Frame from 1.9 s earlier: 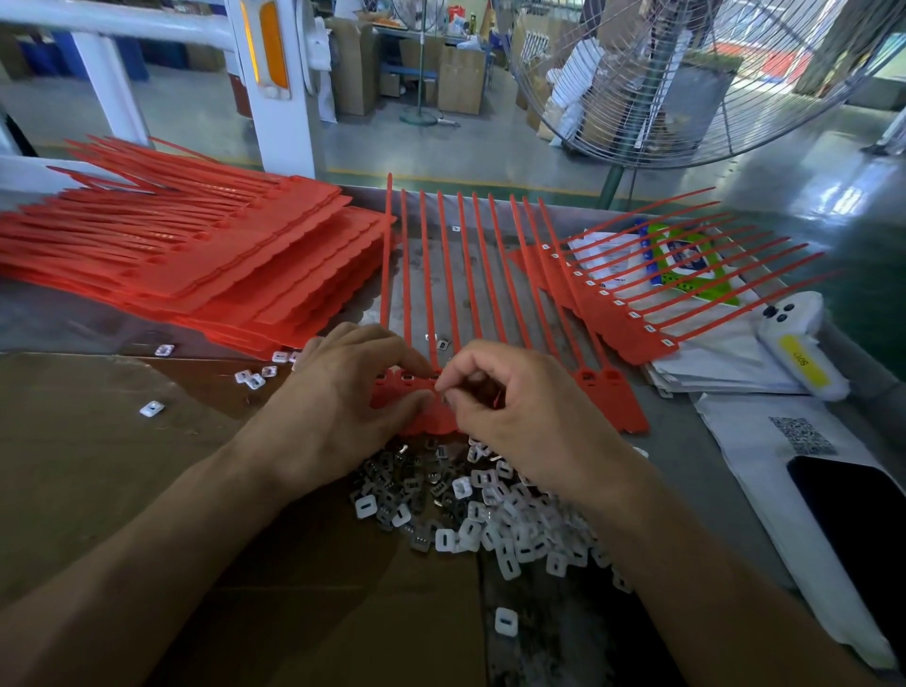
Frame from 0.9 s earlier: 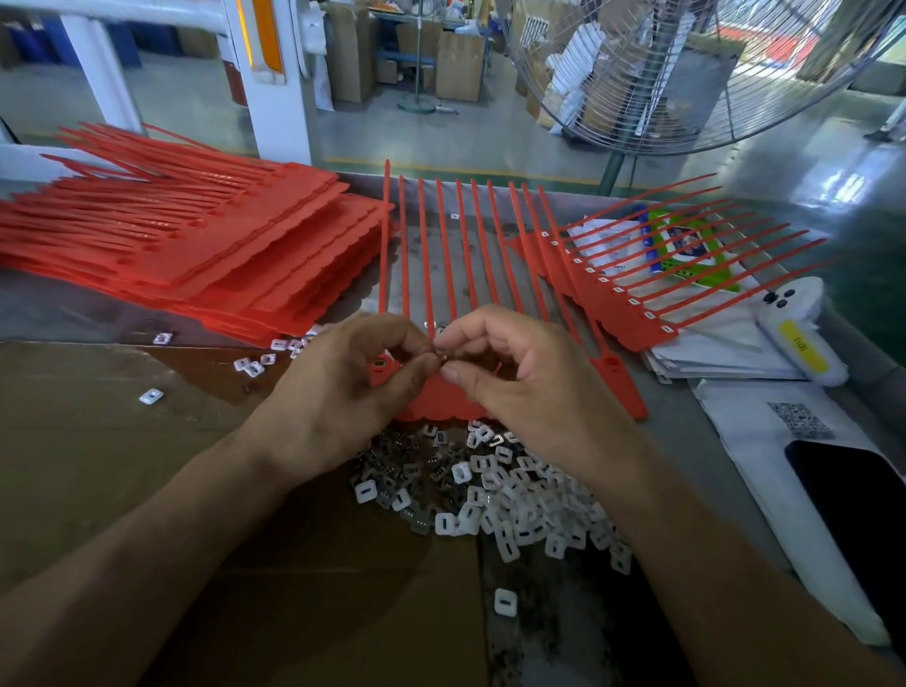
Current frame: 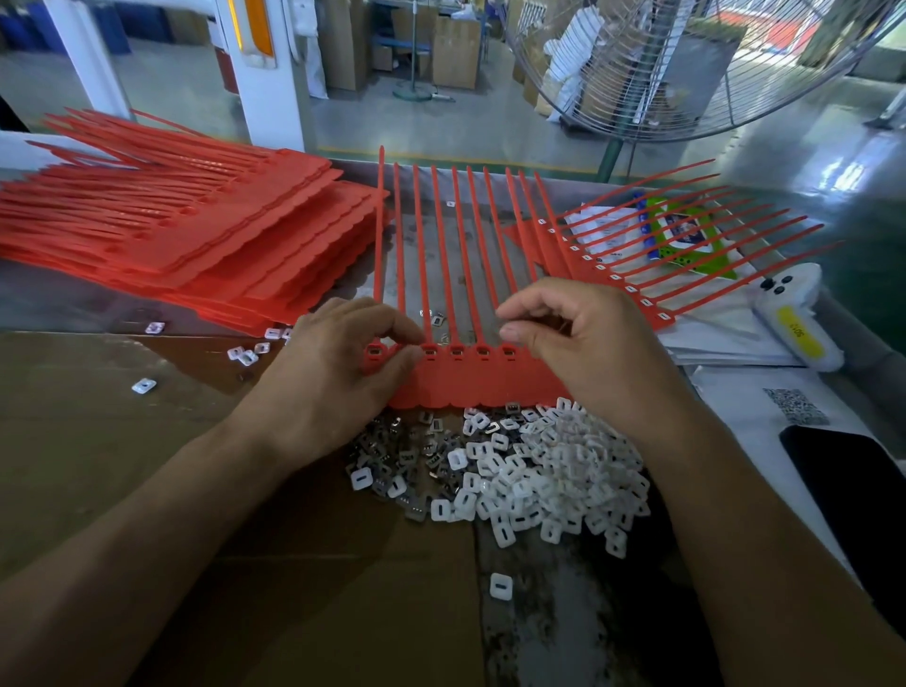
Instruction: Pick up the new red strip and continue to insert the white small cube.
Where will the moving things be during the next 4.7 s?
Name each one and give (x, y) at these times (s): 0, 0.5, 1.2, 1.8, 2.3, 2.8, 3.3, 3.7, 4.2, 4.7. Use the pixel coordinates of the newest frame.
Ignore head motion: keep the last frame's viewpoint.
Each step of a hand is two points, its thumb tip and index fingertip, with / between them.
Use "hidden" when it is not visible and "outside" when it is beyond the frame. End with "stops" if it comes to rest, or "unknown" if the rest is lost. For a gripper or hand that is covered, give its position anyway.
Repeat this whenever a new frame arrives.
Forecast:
small metal clip: hidden hidden hidden hidden hidden hidden hidden (441, 386) (449, 361) (447, 353)
left hand: (417, 350)/(423, 338) (413, 368)/(417, 336) (415, 375)/(418, 340) (416, 374)/(419, 344) (446, 410)/(449, 401) (450, 439)/(455, 424) (447, 416)/(458, 408) (436, 394)/(447, 387) (443, 370)/(444, 362) (441, 366)/(438, 367)
right hand: (505, 330)/(496, 319) (577, 336)/(576, 332) (584, 349)/(576, 343) (581, 337)/(577, 338) (520, 338)/(519, 345) (524, 330)/(524, 343) (522, 327)/(519, 337) (505, 333)/(500, 338) (451, 378)/(447, 371) (455, 362)/(458, 368)

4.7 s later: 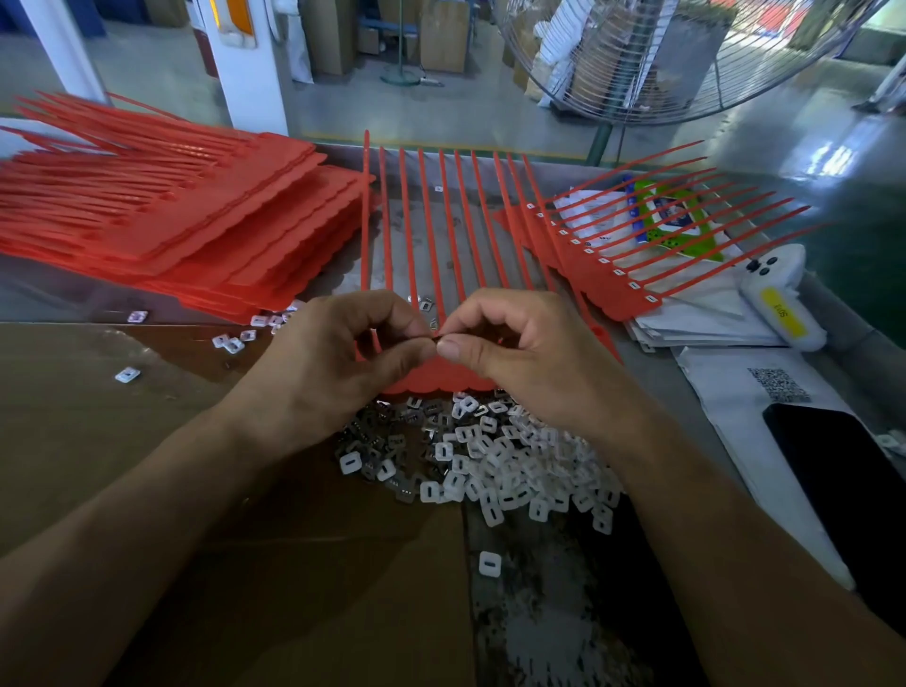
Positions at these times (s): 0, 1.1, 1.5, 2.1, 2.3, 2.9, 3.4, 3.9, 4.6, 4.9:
small metal clip: (435, 339) (586, 330) (594, 331) (593, 333) (594, 333) hidden hidden hidden hidden hidden
small white plastic cube: hidden hidden hidden hidden hidden hidden (524, 373) (432, 325) stops
left hand: (428, 351)/(426, 352) (410, 365)/(407, 325) (409, 368)/(406, 327) (408, 368)/(405, 329) (407, 367)/(404, 331) (412, 367)/(408, 331) (421, 354)/(421, 326) (433, 347)/(420, 326) (434, 346)/(424, 327) (433, 345)/(427, 325)
right hand: (443, 347)/(446, 354) (581, 315)/(587, 328) (594, 321)/(595, 334) (593, 327)/(597, 336) (599, 307)/(599, 323) (536, 447)/(533, 398) (527, 368)/(534, 372) (439, 330)/(438, 332) (440, 333)/(435, 332) (439, 337)/(433, 338)

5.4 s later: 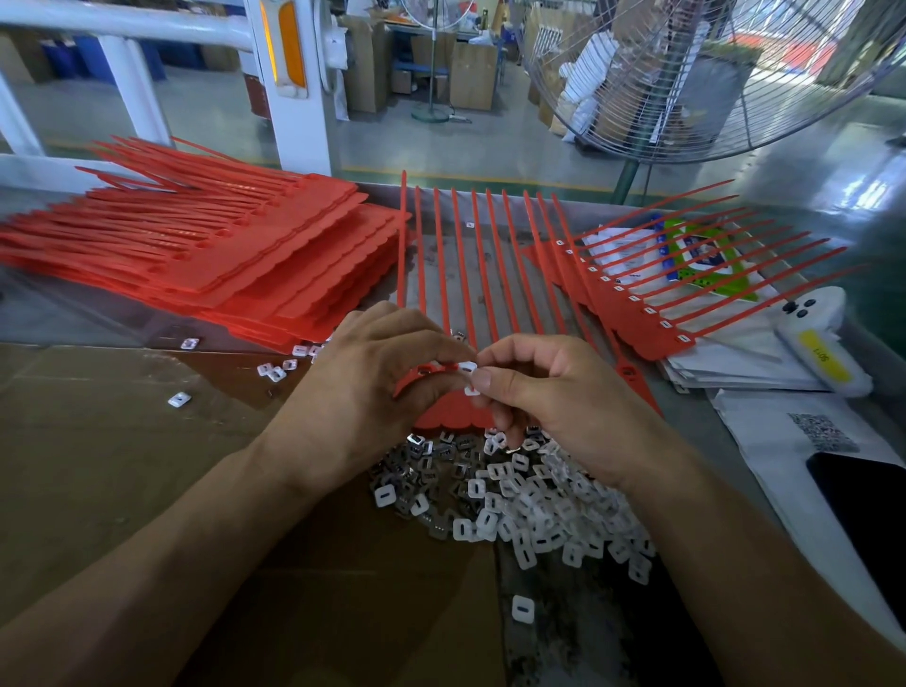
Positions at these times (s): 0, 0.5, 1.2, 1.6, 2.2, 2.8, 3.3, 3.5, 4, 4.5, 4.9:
small white plastic cube: (467, 367) (506, 353) (502, 356) (497, 366) (495, 374) (498, 375) (502, 370) (503, 369) (492, 350) (474, 349) (472, 347)
left hand: (467, 379)/(470, 352) (407, 352)/(409, 343) (399, 365)/(408, 349) (401, 366)/(414, 352) (405, 360)/(401, 362) (404, 356)/(408, 358) (407, 371)/(410, 381) (404, 368)/(411, 370) (465, 371)/(470, 338) (492, 362)/(473, 346) (481, 357)/(470, 347)
right hand: (474, 378)/(471, 386) (513, 349)/(500, 344) (509, 349)/(498, 343) (501, 357)/(488, 352) (498, 361)/(487, 362) (501, 363)/(491, 361) (506, 365)/(495, 362) (508, 361)/(496, 356) (500, 345)/(491, 351) (487, 344)/(479, 360) (489, 340)/(477, 355)

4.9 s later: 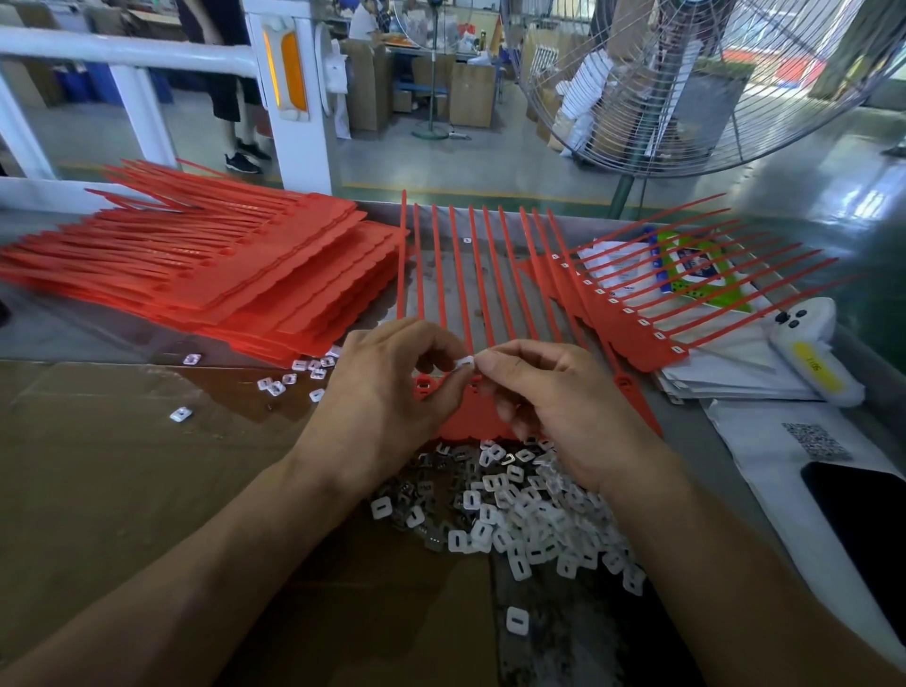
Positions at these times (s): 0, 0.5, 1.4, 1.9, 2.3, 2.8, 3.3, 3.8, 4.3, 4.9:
small white plastic cube: (464, 361) (425, 378) hidden hidden (428, 387) (428, 387) (428, 387) hidden hidden hidden
small white plastic cube: hidden hidden hidden (487, 455) (488, 454) (487, 374) (483, 373) (479, 373) (453, 380) (453, 385)
left hand: (474, 371)/(464, 361) (426, 373)/(423, 365) (425, 385)/(443, 375) (421, 390)/(436, 378) (428, 392)/(433, 376) (492, 391)/(495, 364) (480, 375)/(480, 373) (486, 384)/(483, 364) (453, 373)/(450, 366) (449, 385)/(461, 371)
right hand: (482, 354)/(470, 369) (509, 349)/(501, 364) (508, 358)/(502, 375) (489, 455)/(489, 447) (488, 458)/(495, 451) (494, 373)/(496, 375) (488, 366)/(479, 369) (496, 361)/(487, 380) (516, 344)/(506, 359) (536, 343)/(533, 366)

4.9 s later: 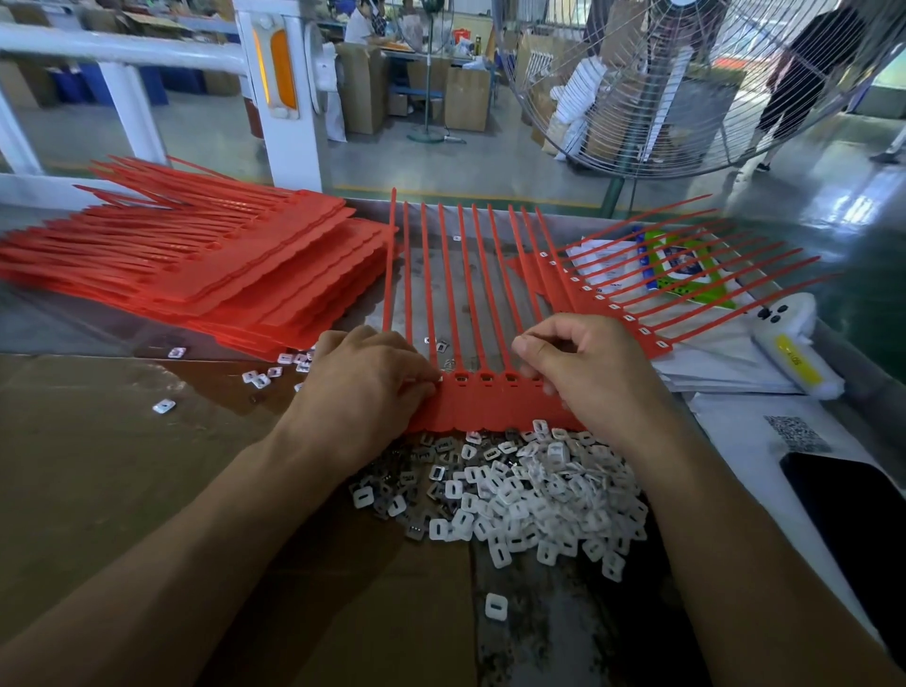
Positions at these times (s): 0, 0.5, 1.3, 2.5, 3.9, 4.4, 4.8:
small white plastic cube: hidden hidden (492, 371) (458, 377) stops
small white plastic cube: hidden hidden hidden hidden hidden (500, 423) (496, 375)
right hand: (519, 334)/(516, 357) (519, 433)/(533, 419) (494, 369)/(480, 357) (461, 366)/(452, 359) (509, 440)/(507, 427) (496, 416)/(496, 422) (496, 372)/(485, 358)

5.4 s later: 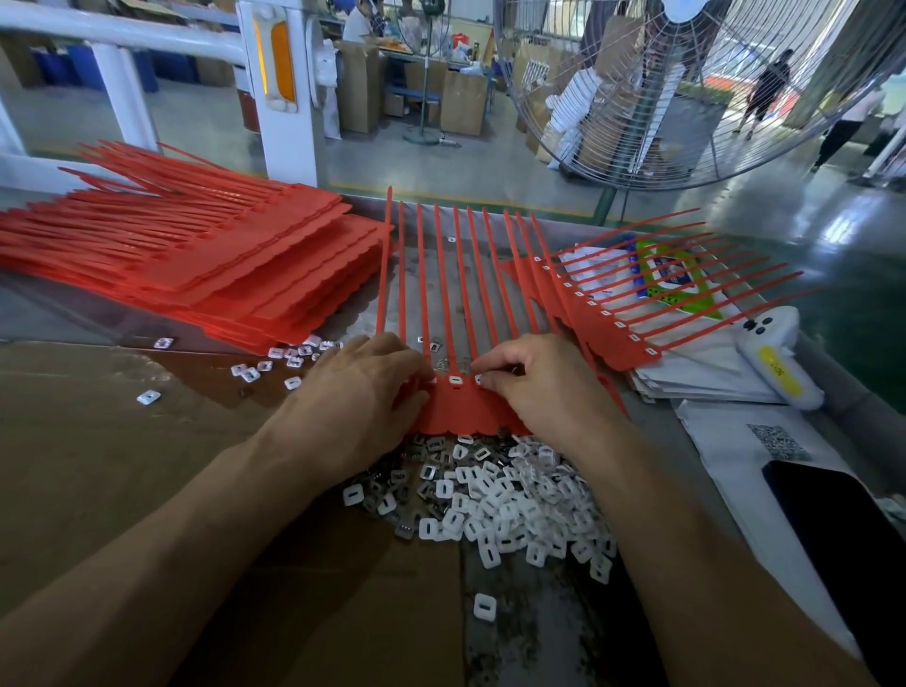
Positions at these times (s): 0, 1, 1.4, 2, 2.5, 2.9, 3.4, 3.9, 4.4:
small white plastic cube: hidden hidden hidden hidden hidden (534, 443) (528, 434) (532, 421) (516, 374)
right hand: (479, 371)/(467, 361) (490, 383)/(480, 391) (522, 426)/(519, 422) (530, 443)/(537, 438) (527, 454)/(534, 446) (533, 434)/(533, 429) (530, 432)/(525, 425) (535, 415)/(519, 413) (516, 384)/(503, 363)

